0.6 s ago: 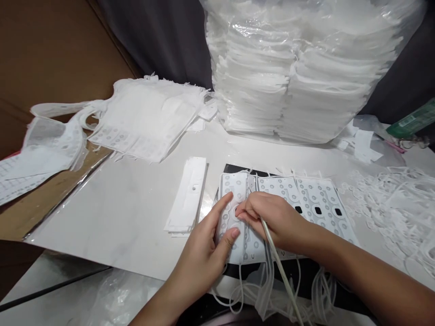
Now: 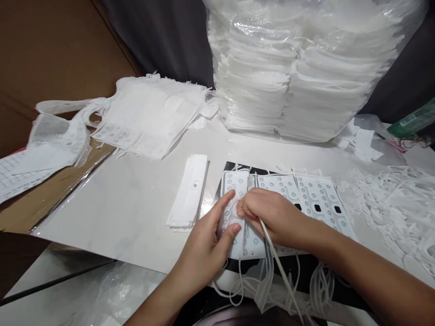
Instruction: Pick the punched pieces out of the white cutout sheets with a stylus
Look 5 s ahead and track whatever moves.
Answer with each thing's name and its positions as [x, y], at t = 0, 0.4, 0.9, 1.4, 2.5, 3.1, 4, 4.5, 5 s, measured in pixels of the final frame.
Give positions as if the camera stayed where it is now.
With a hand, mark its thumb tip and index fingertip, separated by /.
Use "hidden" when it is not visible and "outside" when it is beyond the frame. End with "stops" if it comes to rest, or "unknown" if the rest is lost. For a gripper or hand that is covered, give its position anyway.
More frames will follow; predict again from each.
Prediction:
white stylus: [279, 264] [260, 257] [276, 257] [276, 262] [280, 263] [278, 258] [265, 266] [273, 267] [273, 264]
right hand: [249, 215]/[256, 224] [247, 213]/[249, 224] [243, 216]/[256, 216] [242, 219]/[258, 223] [245, 217]/[264, 222] [241, 217]/[260, 214] [241, 216]/[253, 226] [242, 216]/[257, 221] [240, 219]/[257, 219]

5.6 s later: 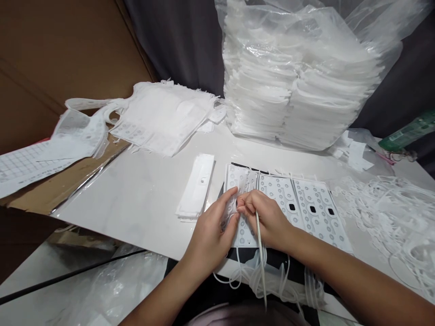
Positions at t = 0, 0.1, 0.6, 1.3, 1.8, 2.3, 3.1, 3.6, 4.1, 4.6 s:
white stylus: [261, 251] [257, 251] [255, 253] [273, 238] [271, 246] [270, 250] [266, 251] [264, 252] [262, 257] [261, 254]
right hand: [243, 208]/[254, 217] [243, 209]/[252, 219] [244, 213]/[251, 219] [248, 198]/[261, 203] [243, 208]/[259, 208] [242, 212]/[257, 211] [241, 209]/[256, 213] [241, 209]/[256, 214] [241, 213]/[254, 218] [242, 214]/[253, 220]

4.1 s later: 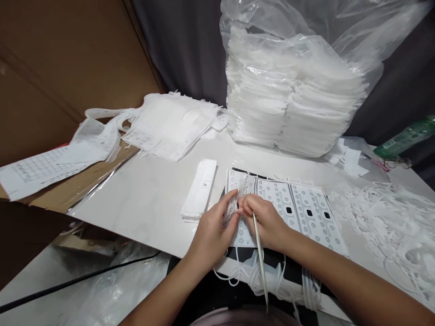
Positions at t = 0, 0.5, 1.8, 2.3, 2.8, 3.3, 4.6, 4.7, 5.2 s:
white stylus: [260, 254] [259, 251] [260, 246] [258, 244] [262, 244] [259, 242] [274, 218] [274, 219] [257, 238]
left hand: [236, 213]/[237, 192] [233, 211]/[231, 190] [232, 214]/[234, 193] [233, 214]/[235, 192] [234, 214]/[236, 192] [234, 214]/[237, 193] [233, 212]/[234, 193] [230, 214]/[236, 196] [223, 206]/[226, 210]
right hand: [241, 213]/[253, 218] [242, 215]/[252, 219] [244, 211]/[250, 224] [243, 213]/[245, 223] [245, 212]/[249, 222] [244, 213]/[247, 223] [255, 186]/[268, 190] [256, 184]/[266, 192] [238, 219]/[239, 211]

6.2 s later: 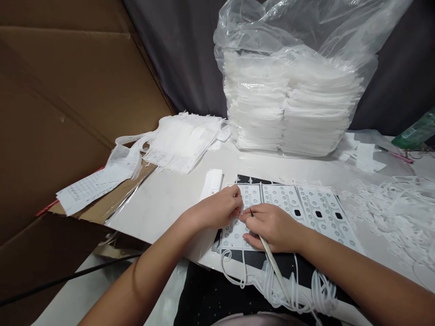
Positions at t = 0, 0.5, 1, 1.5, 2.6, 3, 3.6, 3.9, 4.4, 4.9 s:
left hand: [231, 213]/[235, 216] [233, 209]/[233, 217] [229, 214]/[236, 218] [228, 199]/[232, 204] [228, 214]/[235, 217] [234, 209]/[237, 213] [232, 213]/[237, 217] [233, 206]/[235, 210] [234, 210]/[236, 217] [235, 211]/[236, 217]
right hand: [246, 236]/[250, 234] [248, 232]/[251, 234] [248, 231]/[249, 233] [250, 227]/[244, 225] [252, 226]/[248, 227] stops

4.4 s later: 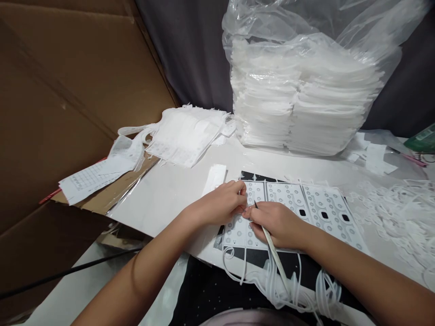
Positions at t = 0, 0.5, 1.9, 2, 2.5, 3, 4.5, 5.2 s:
white stylus: [273, 251] [274, 251] [354, 220] [326, 235] [408, 234] [385, 214] [372, 211] [371, 208]
white cutout sheets with gray circles: [291, 216] [291, 216] [275, 228] [279, 229] [280, 211] [279, 215] [275, 214] [275, 214]
left hand: [237, 207]/[239, 214] [237, 207]/[238, 214] [252, 207]/[252, 187] [283, 223]/[282, 207] [308, 244]/[315, 223] [298, 249]/[318, 222] [299, 244]/[318, 221] [299, 244]/[319, 220]
right hand: [255, 224]/[250, 225] [256, 224]/[251, 225] [307, 217]/[310, 197] [311, 218]/[317, 206] [351, 192]/[342, 197] [329, 211]/[331, 210] [319, 219]/[321, 215] [321, 219]/[327, 214]

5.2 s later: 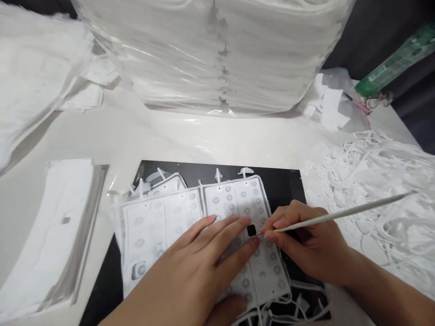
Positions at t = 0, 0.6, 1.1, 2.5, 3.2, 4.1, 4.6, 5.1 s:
white stylus: [334, 216] [339, 219] [331, 214] [328, 212] [325, 214] [411, 192] outside [374, 322]
white cutout sheets with gray circles: [203, 251] [203, 251] [204, 253] [204, 258] [204, 260] [203, 307] [201, 267] hidden
left hand: [240, 291]/[267, 244] [238, 290]/[265, 244] [236, 290]/[267, 244] [232, 298]/[266, 249] [234, 300]/[266, 250] outside/[271, 313] [272, 314]/[272, 261] unknown
right hand: [270, 236]/[277, 233] [269, 237]/[277, 236] [270, 237]/[279, 234] [269, 237]/[278, 235] [268, 235]/[279, 234] [333, 193]/[340, 196] [405, 174]/[384, 173] [346, 283]/[296, 263]

